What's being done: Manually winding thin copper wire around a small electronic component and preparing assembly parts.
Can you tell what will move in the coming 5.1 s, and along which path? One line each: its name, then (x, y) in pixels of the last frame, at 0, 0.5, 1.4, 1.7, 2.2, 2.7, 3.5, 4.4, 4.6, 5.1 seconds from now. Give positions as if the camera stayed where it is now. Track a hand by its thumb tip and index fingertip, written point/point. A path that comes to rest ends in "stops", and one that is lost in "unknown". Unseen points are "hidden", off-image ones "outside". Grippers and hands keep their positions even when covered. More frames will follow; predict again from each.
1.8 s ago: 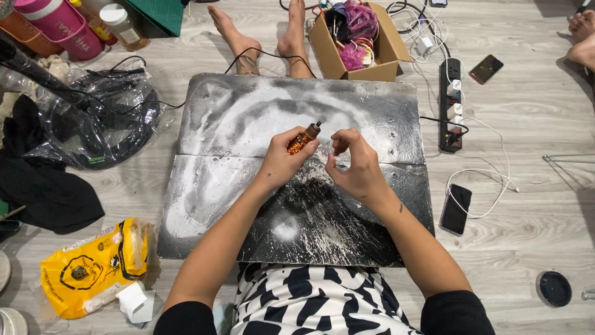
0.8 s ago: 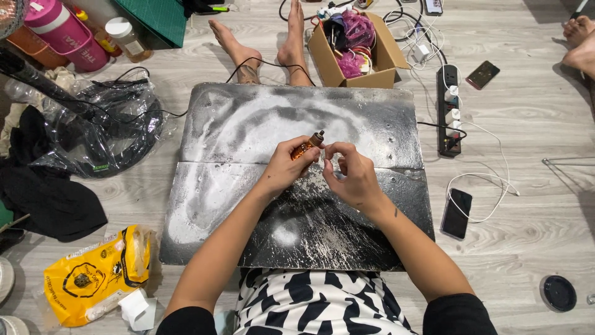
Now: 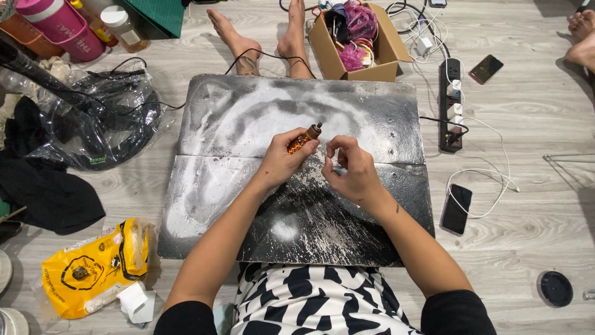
small copper-wound motor armature: (304, 139) (313, 152) (308, 147) (308, 147) (309, 150) (310, 150) (310, 150) (300, 141) (302, 141) (297, 137)
left hand: (316, 143)/(319, 144) (324, 157)/(324, 155) (320, 151)/(321, 150) (320, 151)/(322, 152) (320, 154)/(324, 156) (319, 155)/(325, 158) (321, 153)/(324, 159) (314, 147)/(318, 145) (315, 149)/(319, 139) (311, 146)/(315, 134)
right hand: (330, 156)/(331, 146) (332, 163)/(334, 134) (328, 155)/(337, 133) (328, 157)/(336, 134) (329, 160)/(336, 136) (331, 164)/(336, 139) (334, 164)/(334, 140) (334, 160)/(349, 139) (337, 162)/(351, 140) (338, 163)/(342, 138)

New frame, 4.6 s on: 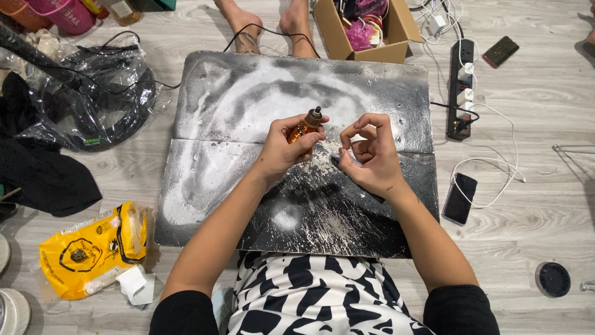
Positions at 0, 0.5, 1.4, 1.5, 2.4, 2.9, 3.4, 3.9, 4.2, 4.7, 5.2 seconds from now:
small copper-wound motor armature: (305, 126) (300, 122) (311, 136) (311, 135) (310, 131) (317, 141) (313, 129) stops
left hand: (319, 134)/(324, 124) (315, 131)/(319, 118) (327, 146)/(330, 128) (326, 146)/(328, 128) (326, 139)/(326, 124) (331, 151)/(334, 133) (328, 139)/(330, 124) (322, 134)/(322, 120) stops
right hand: (342, 149)/(359, 126) (343, 149)/(349, 124) (333, 148)/(338, 124) (334, 149)/(338, 124) (340, 145)/(351, 128) (339, 154)/(338, 128) (334, 152)/(331, 151) (339, 143)/(340, 133) (331, 136)/(323, 134) (332, 141)/(321, 126) (331, 145)/(323, 131)

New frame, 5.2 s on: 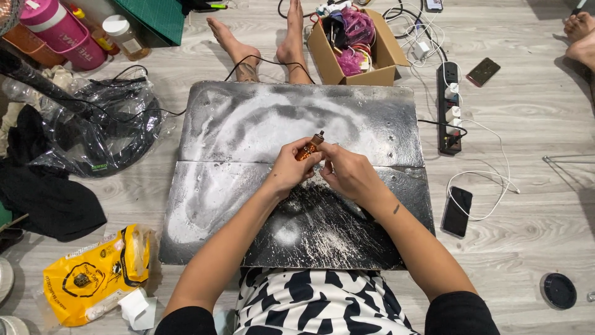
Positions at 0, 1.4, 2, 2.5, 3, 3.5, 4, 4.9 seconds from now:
right hand: (329, 162)/(321, 148) (330, 158)/(317, 135) (330, 156)/(317, 132) (330, 155)/(314, 129) (330, 158)/(317, 128) stops

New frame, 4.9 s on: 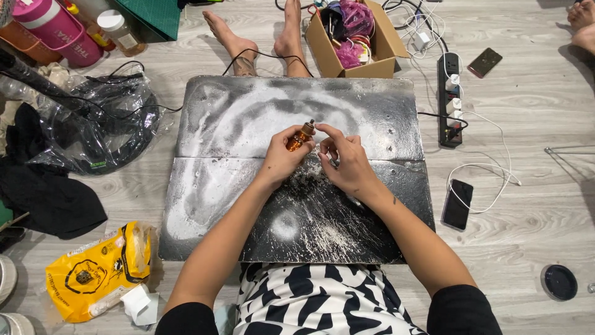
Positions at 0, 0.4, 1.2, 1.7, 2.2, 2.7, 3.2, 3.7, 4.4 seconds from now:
small copper-wound motor armature: (300, 137) (297, 135) (311, 149) (314, 152) (313, 151) (310, 148) (309, 147) stops
left hand: (313, 145)/(313, 133) (310, 141)/(311, 131) (317, 157)/(321, 143) (318, 160)/(323, 146) (317, 160)/(322, 145) (318, 158)/(320, 142) stops
right hand: (322, 155)/(316, 125) (330, 151)/(322, 121) (325, 163)/(319, 126) (327, 164)/(319, 127) (324, 165)/(317, 128) (325, 164)/(319, 128) (325, 164)/(320, 124) (326, 159)/(323, 120) (328, 160)/(323, 114)

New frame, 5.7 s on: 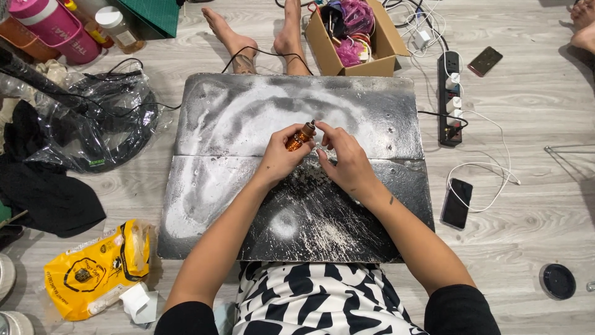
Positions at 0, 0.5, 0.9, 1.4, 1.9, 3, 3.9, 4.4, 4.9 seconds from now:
small copper-wound motor armature: (300, 137) (302, 138) (288, 127) (299, 134) stops
left hand: (312, 143)/(314, 131) (314, 145)/(316, 133) (301, 134)/(302, 123) (310, 141)/(311, 130) (313, 145)/(316, 132) (315, 144)/(317, 132) (313, 138)/(317, 128) stops

